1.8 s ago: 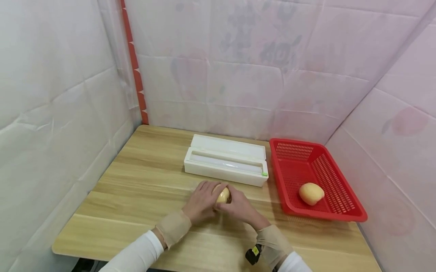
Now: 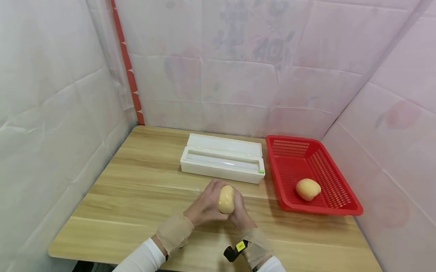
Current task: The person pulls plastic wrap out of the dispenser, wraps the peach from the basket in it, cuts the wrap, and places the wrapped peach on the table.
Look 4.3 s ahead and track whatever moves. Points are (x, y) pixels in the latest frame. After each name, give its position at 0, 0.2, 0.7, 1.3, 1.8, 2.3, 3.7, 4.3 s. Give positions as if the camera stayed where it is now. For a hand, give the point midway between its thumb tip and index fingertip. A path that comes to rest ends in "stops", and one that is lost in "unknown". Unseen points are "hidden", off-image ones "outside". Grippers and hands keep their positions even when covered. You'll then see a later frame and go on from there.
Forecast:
yellow peach in plastic wrap: (227, 199) (227, 198) (227, 195) (222, 193) (218, 190) (219, 188) (221, 192) (219, 198)
left hand: (235, 203) (236, 202) (236, 198) (233, 193) (230, 189) (228, 184) (236, 189) (226, 185)
right hand: (235, 189) (235, 185) (240, 179) (239, 176) (244, 175) (238, 190) (236, 192) (229, 197)

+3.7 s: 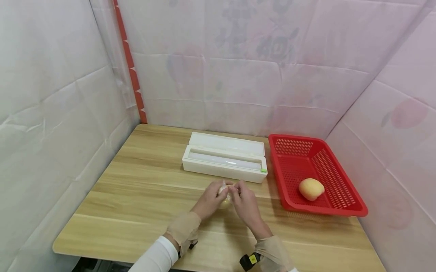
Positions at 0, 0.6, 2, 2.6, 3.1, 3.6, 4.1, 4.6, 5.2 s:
yellow peach in plastic wrap: (223, 192) (221, 197) (226, 198) (227, 201) (227, 203) (227, 198) (224, 200) (198, 187) (172, 176)
left hand: (238, 188) (228, 184) (238, 197) (240, 191) (240, 193) (226, 188) (226, 200) (198, 186) (171, 174)
right hand: (238, 192) (231, 196) (237, 203) (237, 195) (236, 196) (240, 187) (235, 187) (240, 189) (234, 198)

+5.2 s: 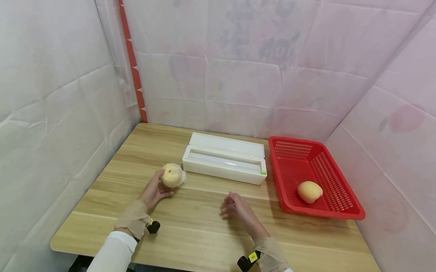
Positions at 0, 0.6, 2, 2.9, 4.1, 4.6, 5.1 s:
yellow peach in plastic wrap: (172, 175) (166, 171) (160, 172) stops
left hand: (171, 174) (164, 170) (150, 169) (211, 172) (211, 163) stops
right hand: (233, 199) (237, 204) (245, 206) (272, 179) (262, 172) stops

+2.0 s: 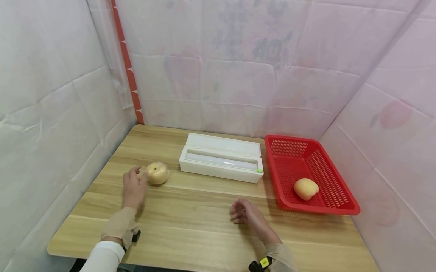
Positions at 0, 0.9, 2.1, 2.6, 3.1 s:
left hand: (147, 171) (208, 172) (208, 163) stops
right hand: (243, 205) (269, 177) (259, 171) stops

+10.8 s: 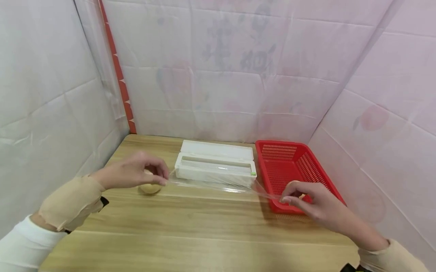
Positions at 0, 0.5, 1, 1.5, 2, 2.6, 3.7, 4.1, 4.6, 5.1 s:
clear plastic wrap sheet: (219, 182) (217, 206) (216, 216) (214, 218) (214, 213) (213, 213) (215, 214) stops
left hand: (170, 185) (164, 227) (165, 253) (172, 252) (173, 251) (177, 254) (193, 251) stops
right hand: (293, 206) (282, 244) (270, 266) (264, 269) (256, 268) (255, 266) (260, 270) (262, 265) (279, 211) (300, 187)

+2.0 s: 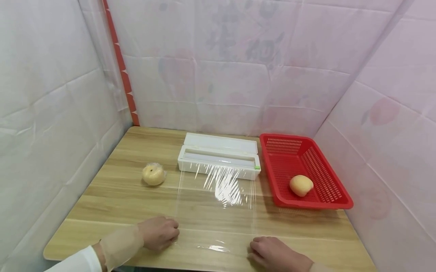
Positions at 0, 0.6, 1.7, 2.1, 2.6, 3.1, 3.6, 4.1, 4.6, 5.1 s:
left hand: (175, 244) (180, 246) (195, 244) stops
right hand: (258, 262) (257, 260) (263, 265) (265, 260) (283, 207) (305, 183) (310, 186) (311, 185) (311, 185) (313, 182)

